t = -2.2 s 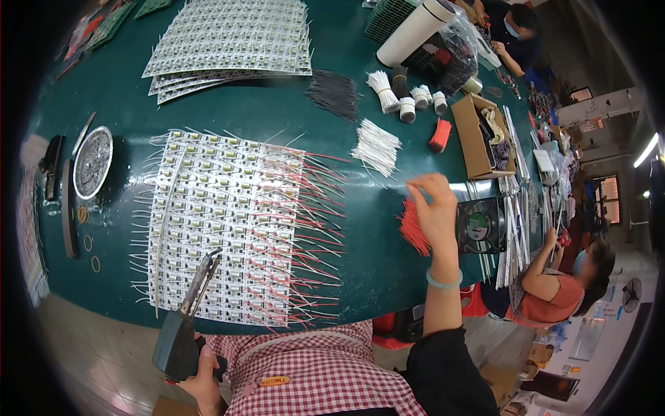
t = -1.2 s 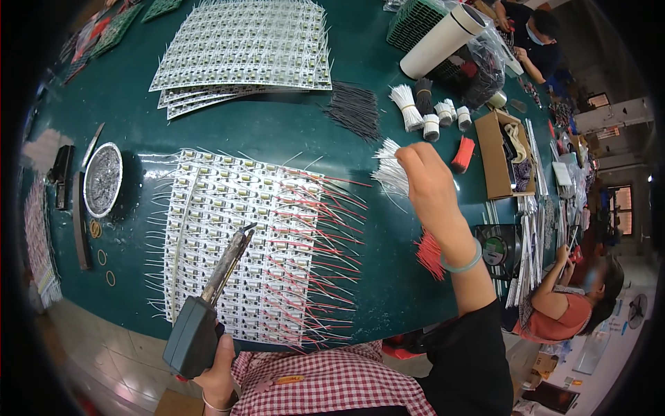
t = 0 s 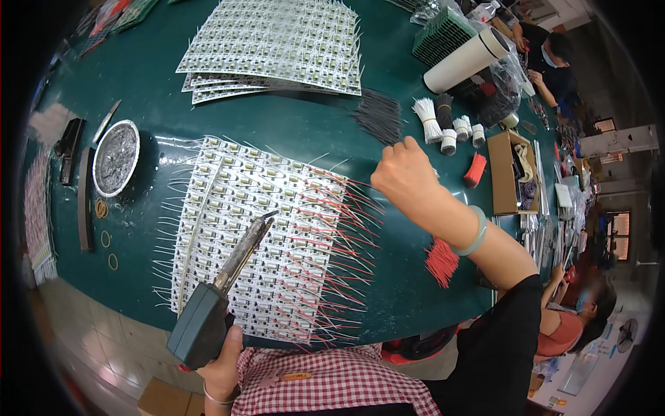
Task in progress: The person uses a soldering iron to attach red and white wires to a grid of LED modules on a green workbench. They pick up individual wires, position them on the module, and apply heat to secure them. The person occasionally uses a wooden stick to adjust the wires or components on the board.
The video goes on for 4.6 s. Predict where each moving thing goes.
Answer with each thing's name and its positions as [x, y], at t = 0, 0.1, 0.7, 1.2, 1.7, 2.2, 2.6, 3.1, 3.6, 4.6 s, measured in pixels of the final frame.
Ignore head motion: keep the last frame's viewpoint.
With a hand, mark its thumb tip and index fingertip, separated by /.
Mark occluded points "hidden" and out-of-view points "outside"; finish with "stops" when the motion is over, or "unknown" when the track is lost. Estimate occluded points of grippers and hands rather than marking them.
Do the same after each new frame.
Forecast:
dark green soldering gun: [210, 305] [208, 302] [163, 299] [146, 255] [232, 240] [253, 229] [256, 227] [259, 227] [249, 231] [254, 245]
small bunch of white wires: hidden hidden hidden hidden [312, 170] [311, 170] [310, 170] [310, 170] [310, 170] [306, 185]
left hand: [236, 332]/[210, 305] [235, 331]/[209, 304] [183, 331]/[145, 300] [182, 300]/[143, 261] [246, 277]/[220, 247] [263, 256]/[250, 244] [264, 255]/[254, 241] [264, 254]/[255, 245] [259, 261]/[244, 244] [260, 273]/[250, 261]
right hand: [391, 178]/[393, 177] [390, 179]/[393, 179] [387, 186]/[390, 185] [388, 183]/[385, 176] [328, 191]/[318, 173] [327, 195]/[316, 173] [326, 193]/[316, 173] [326, 193]/[316, 173] [326, 193]/[316, 174] [323, 206]/[313, 186]

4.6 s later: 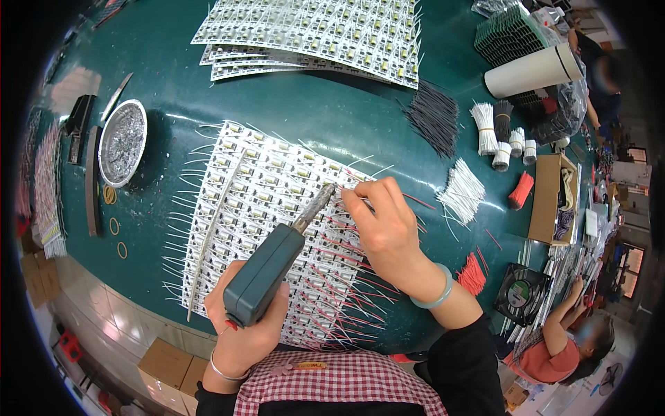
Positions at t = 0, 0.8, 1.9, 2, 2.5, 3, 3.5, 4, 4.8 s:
dark green soldering gun: [276, 255] [270, 258] [274, 273] [274, 273] [264, 278] [264, 286] [269, 287] [263, 288] [260, 297]
small bunch of white wires: [342, 188] [342, 188] [336, 204] [337, 204] [337, 203] [331, 219] [330, 219] [332, 219] [326, 235]
left hand: [280, 286]/[270, 274] [275, 290]/[266, 276] [275, 301]/[266, 290] [275, 301]/[266, 292] [272, 308]/[264, 293] [271, 314]/[262, 300] [273, 314]/[264, 304] [270, 315]/[263, 305] [269, 324]/[257, 311]
right hand: [358, 213]/[350, 191] [357, 215]/[351, 192] [351, 229]/[344, 206] [352, 228]/[344, 206] [353, 229]/[345, 208] [348, 244]/[339, 222] [346, 243]/[338, 223] [348, 244]/[338, 222] [344, 260]/[334, 239]

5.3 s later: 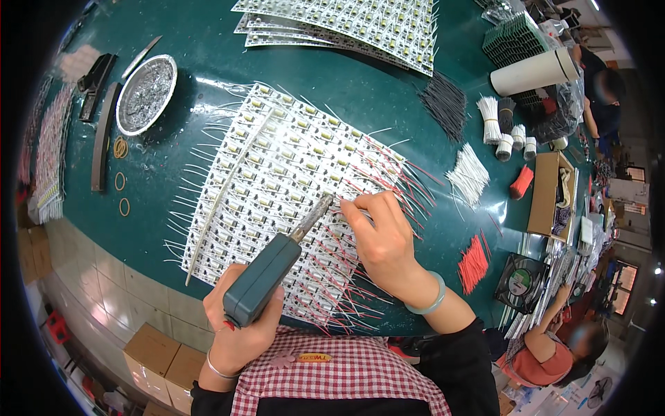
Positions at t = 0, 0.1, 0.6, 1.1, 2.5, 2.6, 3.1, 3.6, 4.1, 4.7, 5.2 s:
dark green soldering gun: [273, 263] [274, 263] [266, 265] [274, 263] [254, 278] [259, 278] [268, 280] [268, 280] [264, 282] [255, 289] [263, 294]
small bunch of white wires: [341, 200] [342, 200] [343, 200] [342, 199] [337, 212] [337, 212] [339, 214] [338, 215] [342, 215] [332, 229] [329, 227]
left hand: [276, 291]/[267, 281] [276, 291]/[268, 281] [272, 293]/[265, 278] [277, 290]/[269, 281] [263, 306]/[251, 288] [268, 306]/[258, 290] [273, 305]/[267, 295] [272, 305]/[266, 297] [267, 310]/[261, 296] [262, 316]/[253, 301] [268, 315]/[260, 307]
right hand: [356, 225]/[349, 202] [357, 224]/[350, 201] [357, 225]/[350, 201] [357, 225]/[349, 203] [352, 240]/[345, 218] [352, 239]/[345, 216] [352, 239]/[347, 219] [352, 239]/[347, 218] [359, 240]/[351, 219] [351, 256]/[340, 235] [346, 251]/[335, 230]

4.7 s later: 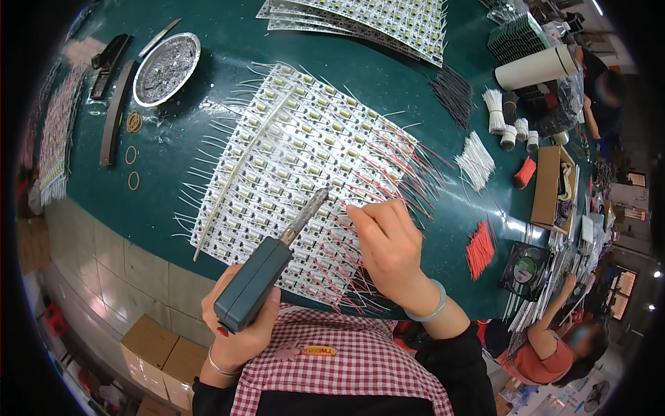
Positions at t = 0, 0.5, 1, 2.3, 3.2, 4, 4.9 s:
dark green soldering gun: [266, 265] [273, 270] [273, 271] [264, 281] [265, 282] [258, 290] [260, 292]
small bunch of white wires: [346, 205] [342, 204] [342, 203] [336, 217] [334, 216] [330, 233] [330, 232]
left hand: [271, 293]/[264, 277] [277, 293]/[270, 283] [276, 295]/[270, 286] [269, 305]/[261, 293] [270, 304]/[263, 296] [263, 315]/[255, 300] [263, 315]/[258, 305]
right hand: [363, 233]/[354, 210] [358, 229]/[348, 207] [356, 228]/[349, 205] [351, 237]/[344, 222] [348, 236]/[342, 219] [344, 250]/[336, 239] [341, 248]/[335, 237]

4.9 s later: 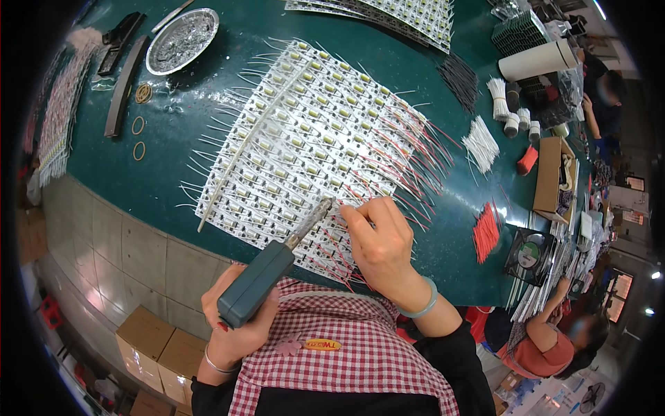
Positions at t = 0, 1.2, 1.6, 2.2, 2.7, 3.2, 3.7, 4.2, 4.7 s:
dark green soldering gun: [267, 267] [264, 280] [265, 281] [261, 282] [257, 290] stops
small bunch of white wires: [341, 205] [334, 219] [333, 218] [334, 218] [329, 232] stops
left hand: [269, 293]/[264, 281] [269, 304]/[261, 290] [269, 302]/[261, 291] [264, 308]/[259, 295] [262, 315]/[255, 302] stops
right hand: [352, 223]/[347, 210] [347, 235]/[339, 224] [347, 235]/[340, 223] [347, 235]/[339, 223] [342, 244]/[336, 237] stops

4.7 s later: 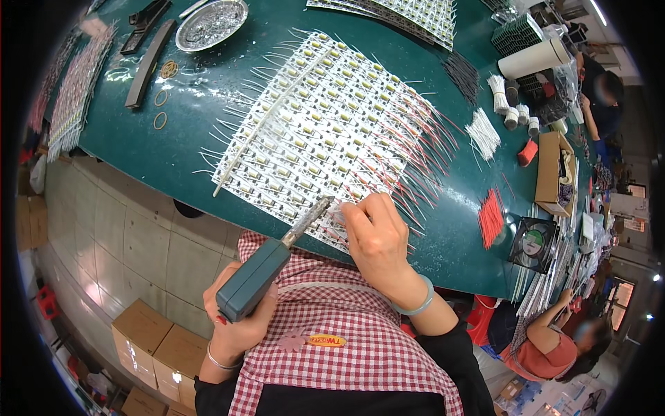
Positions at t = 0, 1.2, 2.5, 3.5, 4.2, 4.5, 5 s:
dark green soldering gun: [266, 264] [261, 275] [246, 268] [246, 276] [257, 287] [259, 287] [250, 289]
small bunch of white wires: [342, 204] [334, 217] hidden hidden hidden hidden hidden
left hand: [270, 288]/[264, 277] [265, 299]/[258, 287] [258, 296]/[243, 278] [260, 299]/[249, 283] [264, 311]/[257, 299] [265, 308]/[259, 299] [260, 312]/[253, 299]
right hand: [352, 221]/[347, 207] [340, 229]/[340, 222] [431, 170]/[433, 169] [374, 210]/[379, 208] [333, 232]/[334, 229] [333, 233]/[333, 229] [339, 235]/[333, 231]

